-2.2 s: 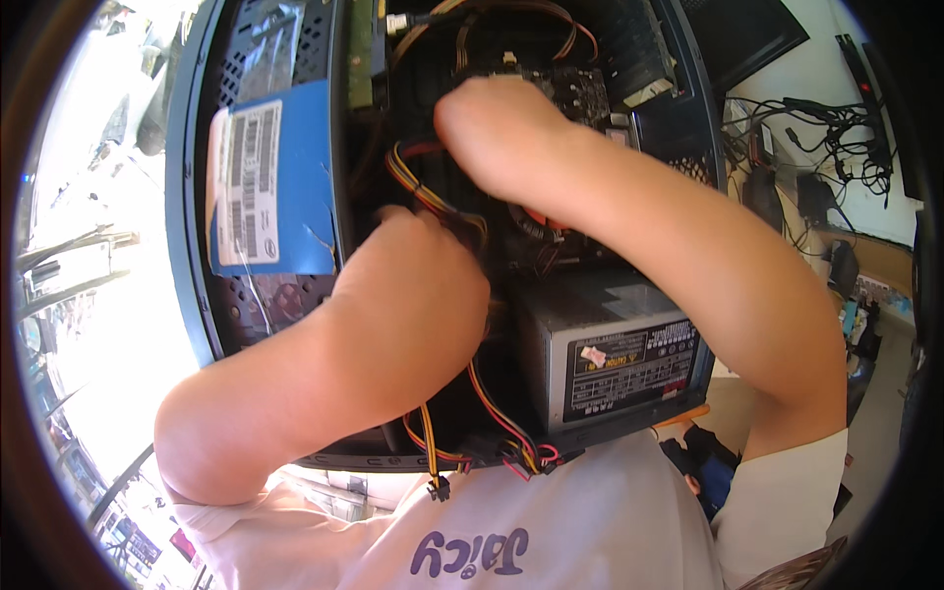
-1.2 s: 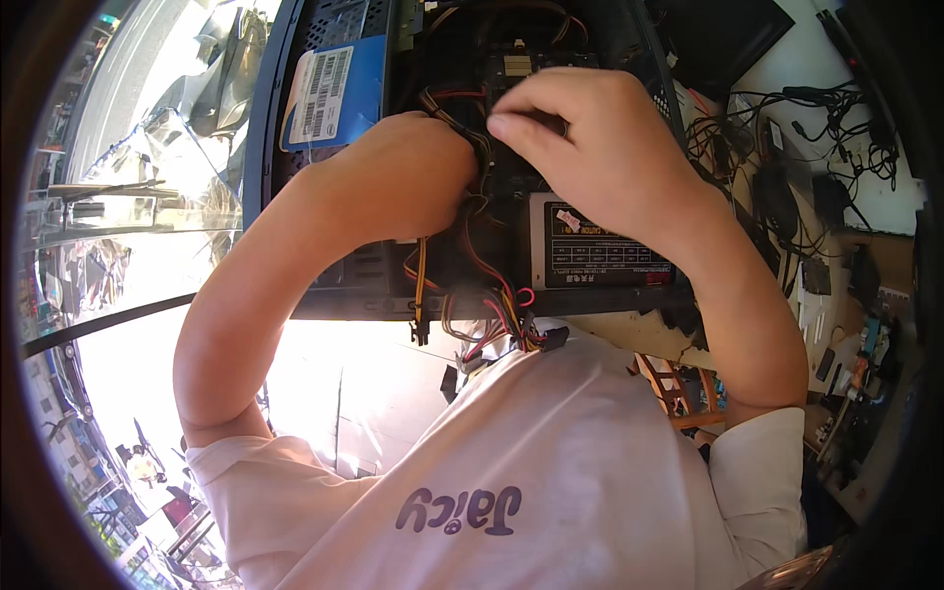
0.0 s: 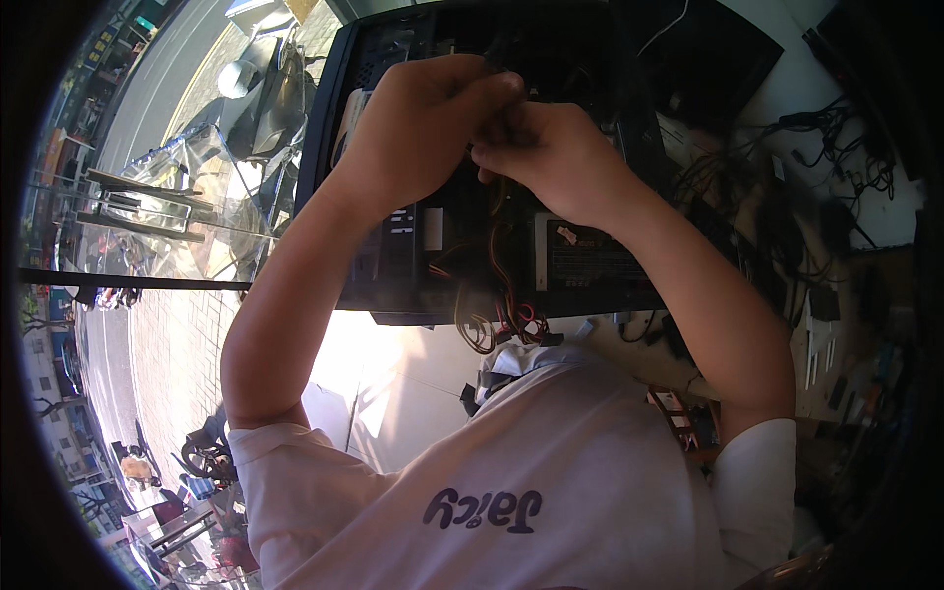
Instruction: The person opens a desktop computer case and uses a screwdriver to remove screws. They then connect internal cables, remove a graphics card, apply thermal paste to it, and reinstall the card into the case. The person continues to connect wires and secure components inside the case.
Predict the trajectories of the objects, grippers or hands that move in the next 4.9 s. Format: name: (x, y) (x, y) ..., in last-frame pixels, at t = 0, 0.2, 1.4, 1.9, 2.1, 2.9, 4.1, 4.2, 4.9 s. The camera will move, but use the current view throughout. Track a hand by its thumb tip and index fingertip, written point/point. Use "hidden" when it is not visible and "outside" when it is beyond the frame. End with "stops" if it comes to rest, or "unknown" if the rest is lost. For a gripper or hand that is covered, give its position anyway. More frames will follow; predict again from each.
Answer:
yellow and black CPU power cable: (499, 140) (493, 133) (549, 209) (547, 213) (546, 215) stops
left hand: (505, 80)/(504, 108) (499, 110)/(492, 131) (535, 204)/(549, 187) (578, 211)/(583, 205) (582, 212)/(584, 204) (576, 294)/(597, 270) (584, 222)/(582, 218) (584, 223)/(582, 217) (585, 223)/(594, 218)
right hand: (476, 156)/(473, 145) (501, 167)/(490, 135) (631, 329)/(630, 304) (631, 330)/(629, 320) (628, 332)/(627, 320) (601, 304)/(619, 260) (620, 304)/(635, 271) (620, 304)/(634, 271) (612, 297)/(633, 271)

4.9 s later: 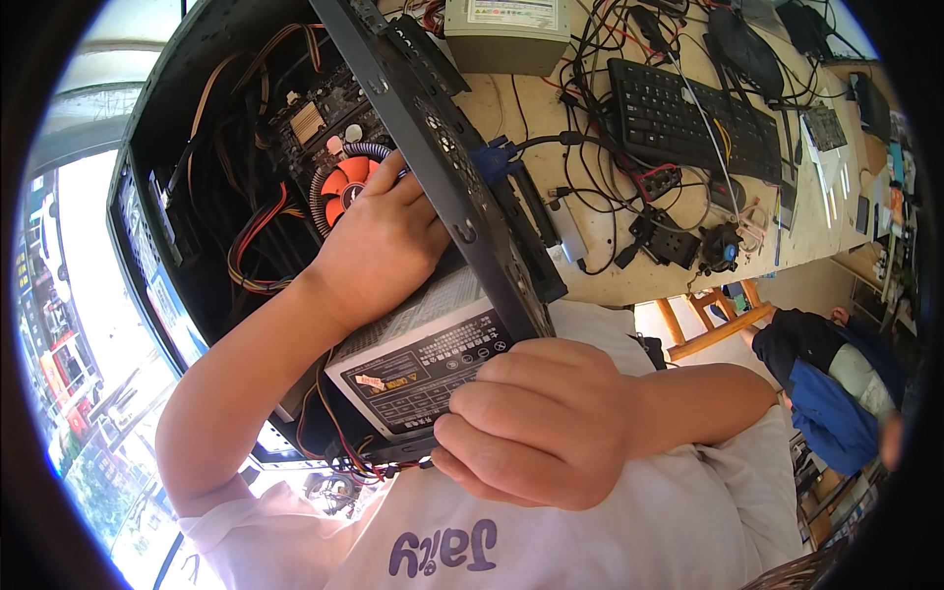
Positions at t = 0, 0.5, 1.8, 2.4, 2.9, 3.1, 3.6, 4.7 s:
multicolored drive power cable with black connectors: (339, 435) (339, 435) (339, 435) (379, 446) (225, 465) (198, 444) (204, 374) (185, 387)
red, yellow and black power cable bundle: (372, 469) (372, 469) (372, 469) (385, 478) (359, 528) (351, 518) (371, 488) (247, 292)
left hand: (433, 239)/(447, 218) (469, 220)/(481, 204) (259, 507)/(236, 484) (384, 419)/(361, 422) (192, 488)/(191, 474) (151, 459)/(153, 457) (76, 362)/(81, 405) (147, 425)/(167, 398)
right hand: (448, 441)/(450, 428) (448, 443)/(450, 426) (458, 427)/(448, 427) (420, 446)/(385, 443) (378, 486)/(354, 483) (329, 468)/(290, 452) (414, 454)/(363, 455) (162, 196)/(191, 218)

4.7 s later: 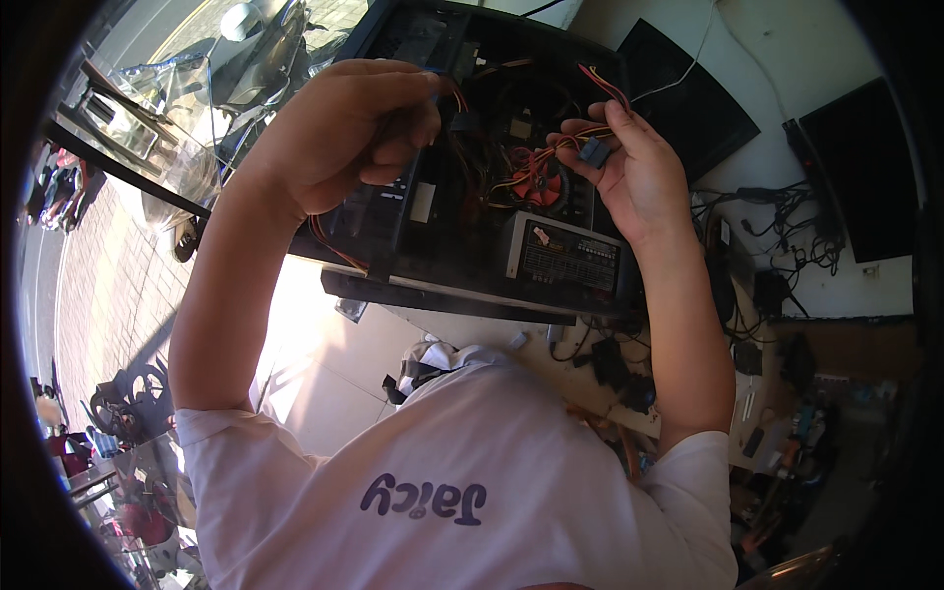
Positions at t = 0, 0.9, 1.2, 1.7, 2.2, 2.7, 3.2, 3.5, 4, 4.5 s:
multicolored drive power cable with black connectors: (457, 111) (497, 117) (496, 123) (497, 118) (460, 91) (451, 89) (469, 84) (368, 175) (544, 80) (649, 94)
red, yellow and black power cable bundle: (578, 145) (571, 121) (570, 116) (573, 120) (597, 139) (596, 128) (566, 96) (542, 113) (487, 154) (413, 254)
left hand: (424, 69)/(444, 93) (526, 151)/(521, 110) (517, 158)/(515, 125) (510, 150)/(513, 129) (448, 84)/(465, 90) (400, 54)/(424, 73) (427, 17)/(452, 55) (498, 5)/(532, 62) (512, 37)/(527, 46) (386, 235)/(385, 230)
right hand: (617, 101)/(588, 107) (603, 83)/(574, 94) (588, 92)/(559, 94) (592, 111)/(565, 109) (635, 123)/(625, 127) (633, 119)/(622, 110) (603, 82)/(578, 77) (575, 10)/(495, 25) (561, 59)/(506, 78) (665, 61)/(635, 76)

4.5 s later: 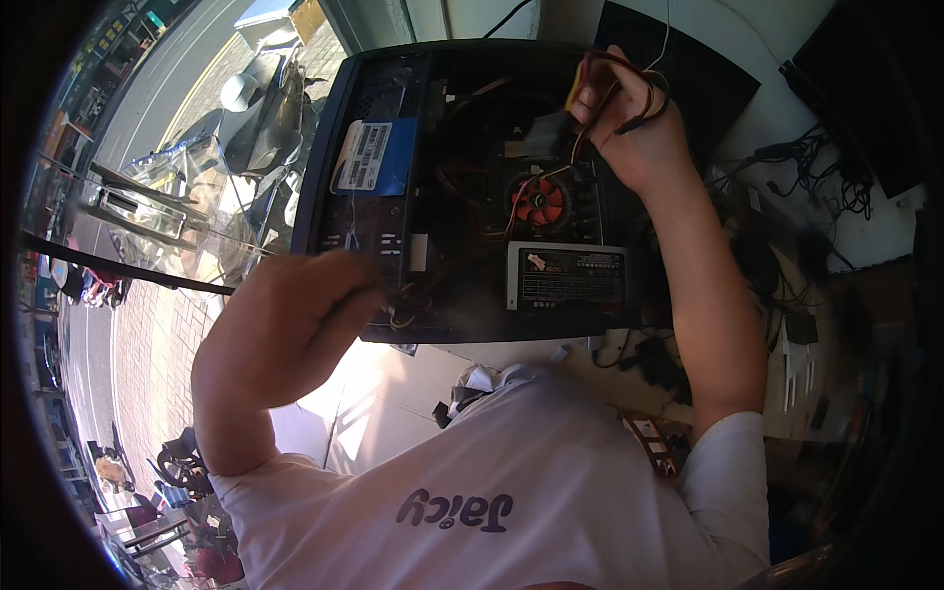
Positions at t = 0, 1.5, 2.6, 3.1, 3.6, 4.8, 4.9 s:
multicolored drive power cable with black connectors: (608, 91) (588, 95) (517, 85) (497, 99) (501, 110) (484, 183) (483, 177)
red, yellow and black power cable bundle: (401, 310) (454, 338) stops
left hand: (372, 299)/(373, 293) (545, 157)/(559, 160) (478, 86)/(482, 85) (462, 118)/(466, 123) (476, 147)/(469, 153) (428, 165)/(433, 135) (427, 166)/(431, 136)
right hand: (621, 47)/(593, 75) (581, 49)/(571, 78) (478, 127)/(469, 106) (483, 153)/(474, 136) (484, 160)/(476, 148) (448, 166)/(443, 155) (447, 166)/(443, 157)

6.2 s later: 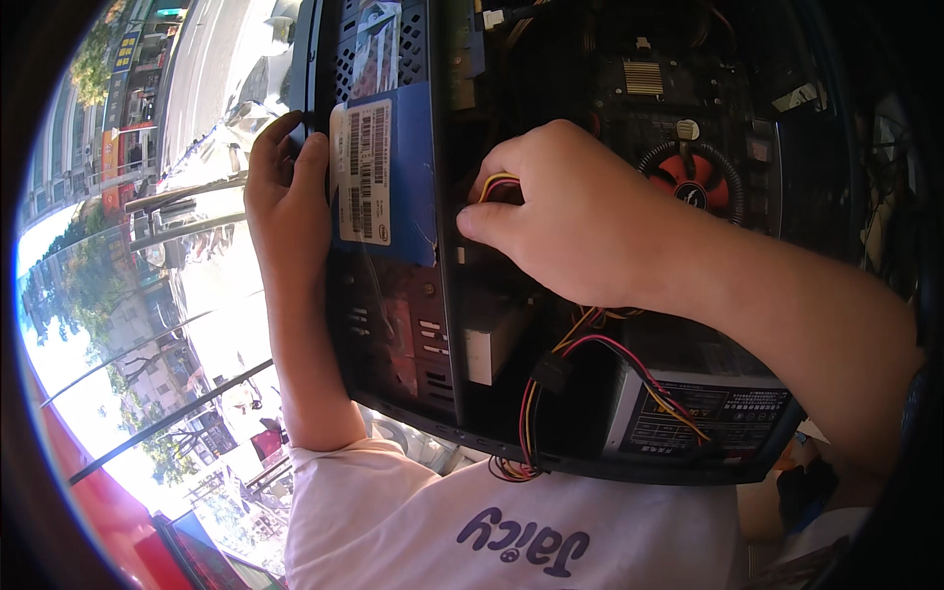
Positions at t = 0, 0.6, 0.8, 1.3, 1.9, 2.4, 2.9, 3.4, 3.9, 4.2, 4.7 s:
multicolored drive power cable with black connectors: (504, 186) (524, 167) (595, 146) (863, 263) hidden hidden (796, 239) (775, 268) (780, 243) (741, 247) (624, 59)
left hand: (313, 134)/(300, 116) (331, 122)/(325, 112) (309, 120)/(299, 107) (722, 318)/(811, 276) (709, 201)/(705, 101) (755, 206)/(718, 91) (712, 203)/(701, 181) (703, 197)/(697, 178) (702, 211)/(708, 172) (741, 300)/(757, 212) (581, 109)/(550, 116)
right hand: (472, 231)/(483, 221) (489, 207)/(498, 184) (601, 183)/(583, 162) (744, 140)/(667, 109) unknown

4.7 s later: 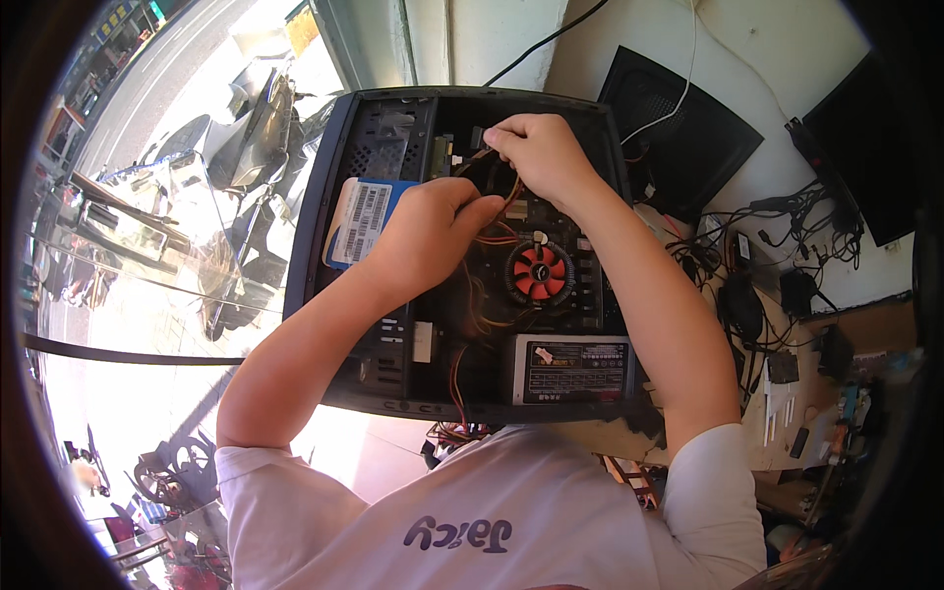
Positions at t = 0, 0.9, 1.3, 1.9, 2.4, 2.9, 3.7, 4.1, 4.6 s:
multicolored drive power cable with black connectors: (510, 189) (491, 189) (490, 187) (490, 190) (491, 195) (489, 192) (474, 218) (444, 227) (446, 237)
left hand: (490, 206)/(472, 212) (484, 222)/(462, 228) (482, 221)/(461, 226) (482, 222)/(462, 227) (485, 224)/(466, 229) (483, 223)/(463, 229) (383, 127)/(396, 147) (399, 143)/(389, 165) (404, 150)/(386, 174)
right hand: (485, 136)/(486, 143) (456, 151)/(461, 164) (457, 152)/(464, 166) (456, 152)/(463, 167) (453, 155)/(458, 170) (459, 165)/(451, 144) (481, 232)/(478, 223) (460, 213)/(465, 212) (442, 196)/(434, 187)

